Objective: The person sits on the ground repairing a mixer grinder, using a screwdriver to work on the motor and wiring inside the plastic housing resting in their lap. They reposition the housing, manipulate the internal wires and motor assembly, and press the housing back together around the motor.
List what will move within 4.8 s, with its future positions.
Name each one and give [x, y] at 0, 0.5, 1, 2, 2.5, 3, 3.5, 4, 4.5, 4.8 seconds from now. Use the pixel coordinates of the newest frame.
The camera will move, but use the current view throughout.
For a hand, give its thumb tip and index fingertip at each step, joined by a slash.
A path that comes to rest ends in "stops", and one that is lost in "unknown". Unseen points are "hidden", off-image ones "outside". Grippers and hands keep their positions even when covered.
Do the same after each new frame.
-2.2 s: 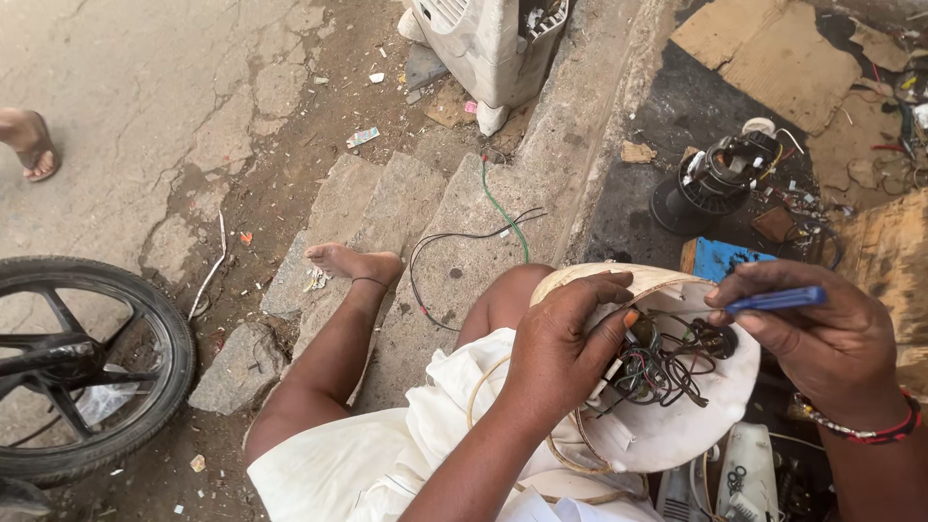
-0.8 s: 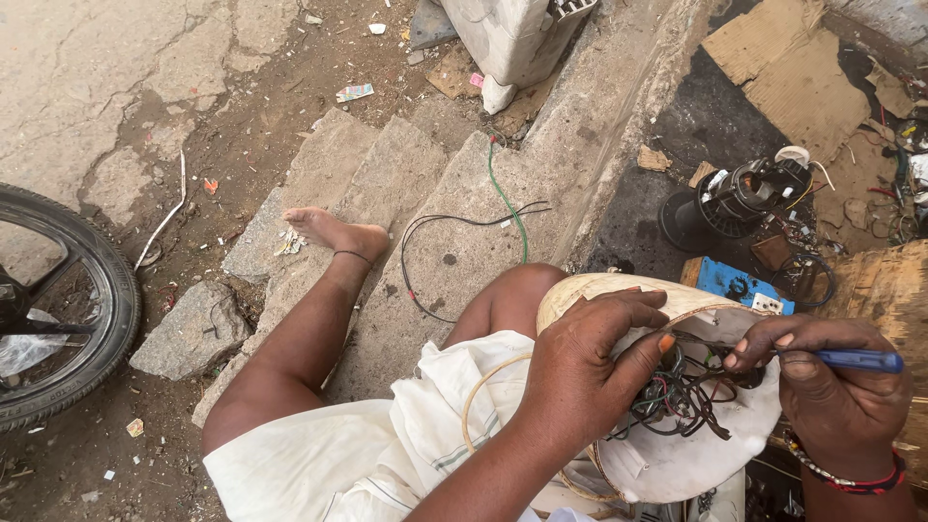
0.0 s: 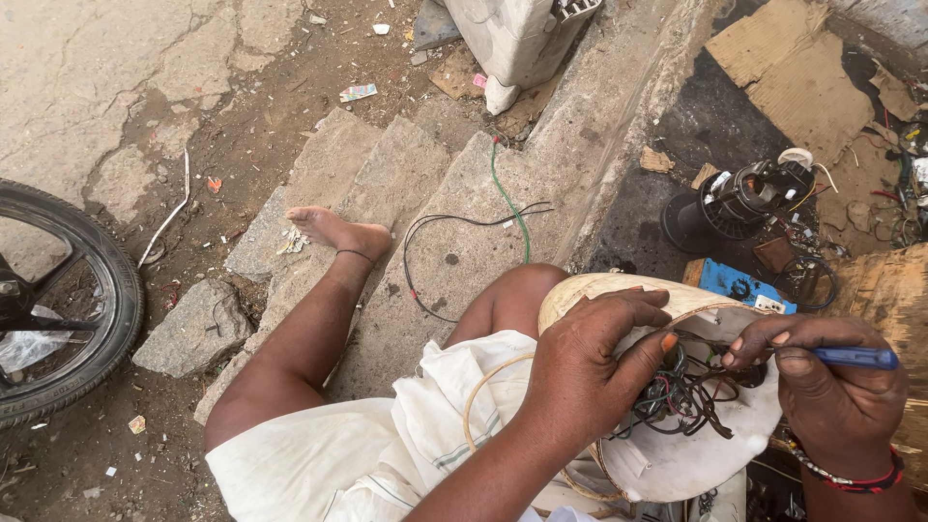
blue-handled screwdriver: [795, 354] [790, 352] [779, 345] [714, 304] [687, 297] [663, 286] [644, 282] [642, 283] [735, 312] [659, 354]
white plastic mixer grinder housing with wiring: [667, 384] [668, 386] [669, 383] [661, 385] [658, 385] [637, 381] [635, 390] [628, 389] [643, 382] [649, 382]
left hand: [668, 345]/[659, 322] [670, 345]/[662, 325] [667, 349]/[679, 323] [624, 365]/[675, 320] [657, 338]/[660, 305] [628, 321]/[621, 305] [614, 327]/[605, 303] [578, 314]/[599, 287] [592, 338]/[621, 313] [613, 346]/[642, 328]
right hand: [793, 353]/[788, 356] [788, 352]/[783, 347] [778, 346]/[774, 337] [703, 305]/[695, 305] [674, 305]/[676, 296] [642, 298]/[638, 292] [626, 299]/[627, 285] [621, 304]/[621, 287] [708, 322]/[687, 303] [651, 370]/[647, 332]

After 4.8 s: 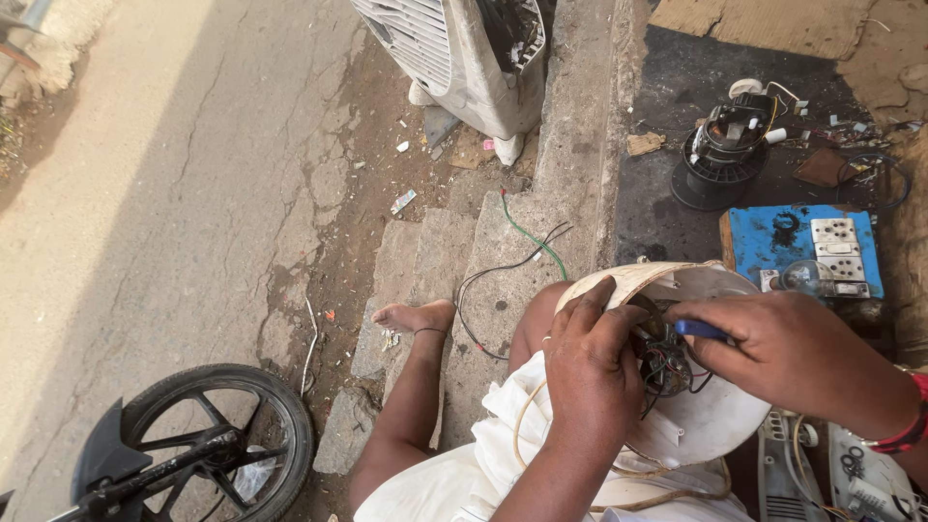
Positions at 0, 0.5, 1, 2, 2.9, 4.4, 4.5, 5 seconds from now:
blue-handled screwdriver: [690, 328] [686, 318] [686, 311] [634, 295] [603, 291] [613, 290] [620, 285] [623, 282]
white plastic mixer grinder housing with wiring: [667, 360] [674, 360] [677, 356] [656, 341] [637, 333] stops
left hand: [623, 338]/[638, 313] [633, 337]/[652, 311] [636, 331]/[654, 301] [623, 327]/[623, 299] [598, 316]/[571, 265] [594, 319]/[592, 279] [597, 322]/[599, 280] [599, 323]/[605, 282]
right hand: [686, 346]/[673, 311] [677, 334]/[672, 314] [683, 330]/[674, 309] [640, 306]/[626, 294] [611, 301]/[602, 289] [614, 304]/[609, 290] [618, 298]/[618, 281] [643, 291]/[631, 275]

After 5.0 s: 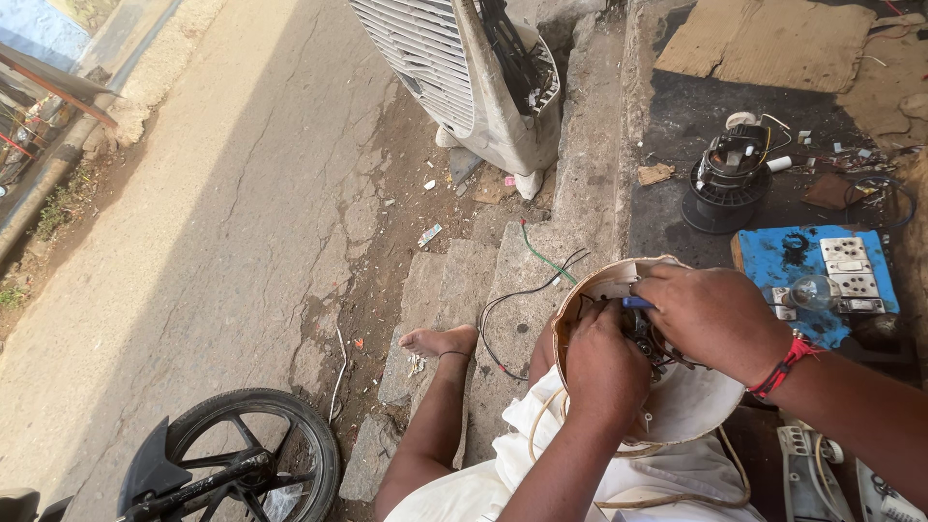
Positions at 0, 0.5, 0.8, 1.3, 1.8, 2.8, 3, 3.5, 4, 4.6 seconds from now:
blue-handled screwdriver: [637, 302] [641, 305] [641, 304] [647, 303] [645, 310] [740, 292] [750, 285] [713, 332] [728, 369] [718, 381]
white plastic mixer grinder housing with wiring: [654, 351] [661, 353] [661, 354] [663, 356] [663, 358] [664, 364] [663, 369] [653, 388] [649, 396] [648, 397]
left hand: [615, 340]/[620, 302] [629, 343]/[633, 307] [633, 342]/[636, 311] [635, 344]/[637, 309] [640, 344]/[646, 312] [644, 344]/[637, 327] [632, 350]/[630, 326] [623, 376]/[614, 337] [621, 386]/[609, 344] [626, 390]/[616, 340]
right hand: [656, 310]/[644, 295] [667, 310]/[648, 301] [666, 310]/[657, 306] [658, 310]/[653, 306] [668, 317]/[657, 308] [718, 270]/[705, 293] [734, 267]/[714, 291] [700, 327]/[702, 325] [713, 362]/[715, 362] [701, 377]/[703, 372]

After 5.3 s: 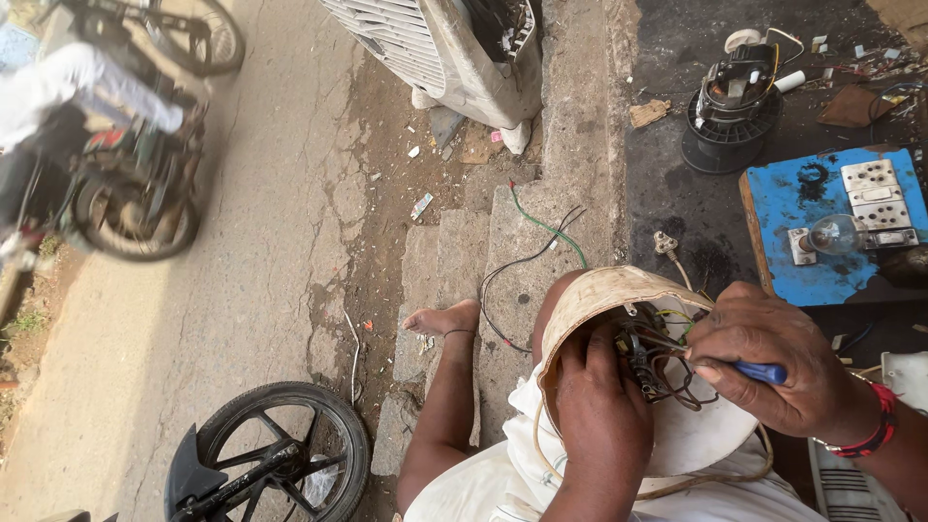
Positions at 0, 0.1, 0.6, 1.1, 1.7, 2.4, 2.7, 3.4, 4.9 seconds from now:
blue-handled screwdriver: [718, 362] [713, 366] [703, 358] [717, 361] [734, 356] [739, 362] [741, 358] [729, 351] [729, 361]
left hand: [620, 367]/[606, 313] [619, 369]/[603, 316] [614, 361]/[601, 316] [621, 362]/[596, 325] [628, 365]/[610, 325] [634, 369]/[622, 327] stops
right hand: [701, 370]/[697, 354] [698, 377]/[694, 359] [690, 372]/[686, 356] [708, 371]/[704, 358] [727, 361]/[722, 349] [728, 365]/[726, 352] [730, 361]/[729, 350] [715, 359]/[716, 338] [704, 363]/[712, 342]

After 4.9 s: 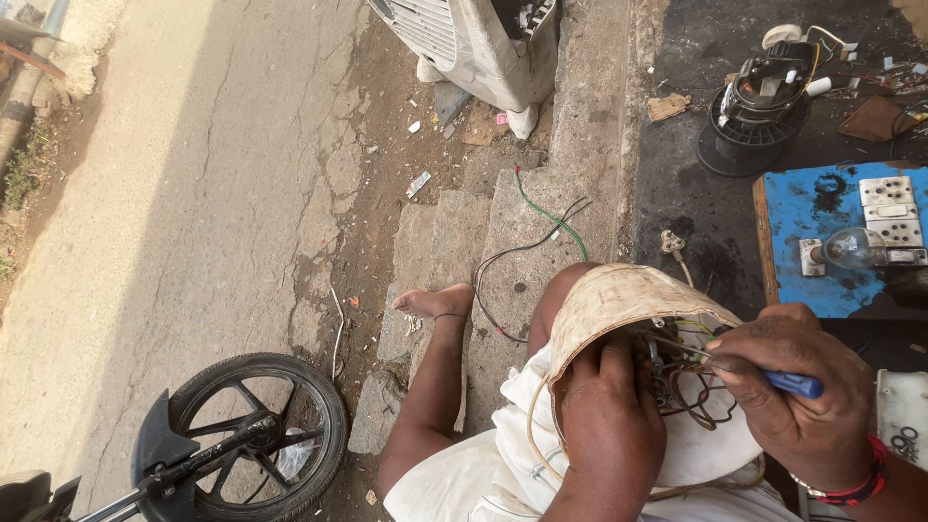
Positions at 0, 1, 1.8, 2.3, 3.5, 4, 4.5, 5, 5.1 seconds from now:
blue-handled screwdriver: [737, 367] [706, 330] [669, 312] [694, 298] [683, 301] [685, 314] [765, 332] [784, 340] [781, 341]
white plastic mixer grinder housing with wiring: [657, 370] [667, 356] [671, 346] [686, 342] [679, 340] [681, 345] [713, 346] stops
left hand: [638, 367]/[626, 328] [648, 339]/[632, 303] [655, 338]/[643, 292] [678, 338]/[665, 298] [675, 337]/[636, 281] [685, 371]/[662, 316] [767, 404]/[732, 347] [790, 417]/[755, 356] [785, 415]/[751, 356]
right hand: [711, 366]/[721, 346] [708, 350]/[679, 311] [697, 312]/[683, 302] [721, 312]/[713, 301] [693, 310]/[682, 293] [697, 322]/[686, 302] [754, 343]/[757, 314] [766, 349]/[784, 334] [765, 348]/[778, 329]

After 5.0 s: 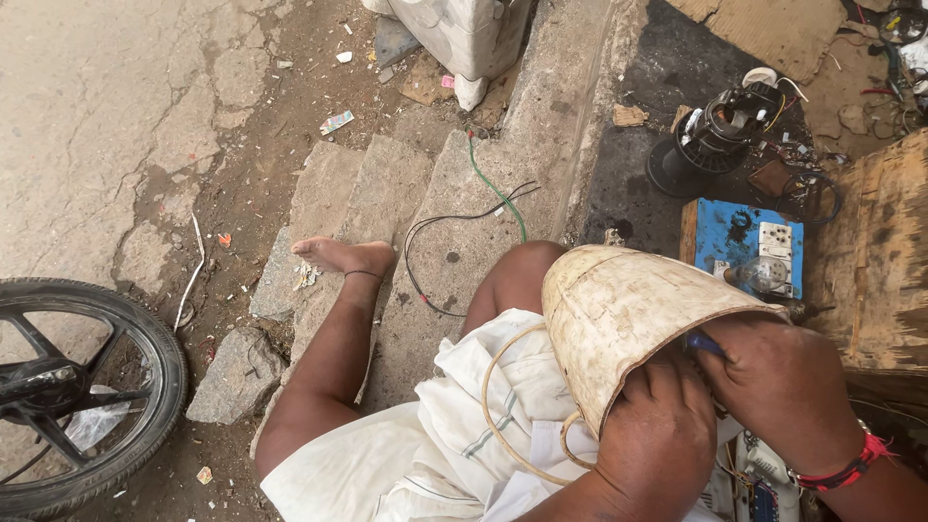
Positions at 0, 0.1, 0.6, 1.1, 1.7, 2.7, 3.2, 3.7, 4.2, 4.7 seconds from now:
blue-handled screwdriver: [702, 342] [701, 343] [706, 354] [703, 348] [717, 349] [698, 347] [692, 342] [704, 357] [802, 366] [706, 372]
white plastic mixer grinder housing with wiring: [648, 341] [647, 342] [649, 344] [647, 342] [653, 343] [644, 340] [644, 341] [644, 344] [641, 354] [630, 359]
left hand: [693, 410]/[676, 353] [691, 408]/[674, 353] [694, 419]/[678, 363] [693, 413]/[672, 360] [705, 421]/[685, 364] [685, 414]/[681, 377] [669, 408]/[672, 367] [662, 401]/[668, 370] [624, 399]/[640, 370] [611, 418]/[630, 379]
right hand: [687, 348]/[702, 337] [687, 347]/[699, 332] [694, 360]/[705, 345] [686, 351]/[699, 340] [700, 351]/[705, 338] [688, 350]/[686, 332] [681, 344]/[681, 330] [684, 360]/[684, 338] [808, 354]/[781, 353] [702, 391]/[700, 367]

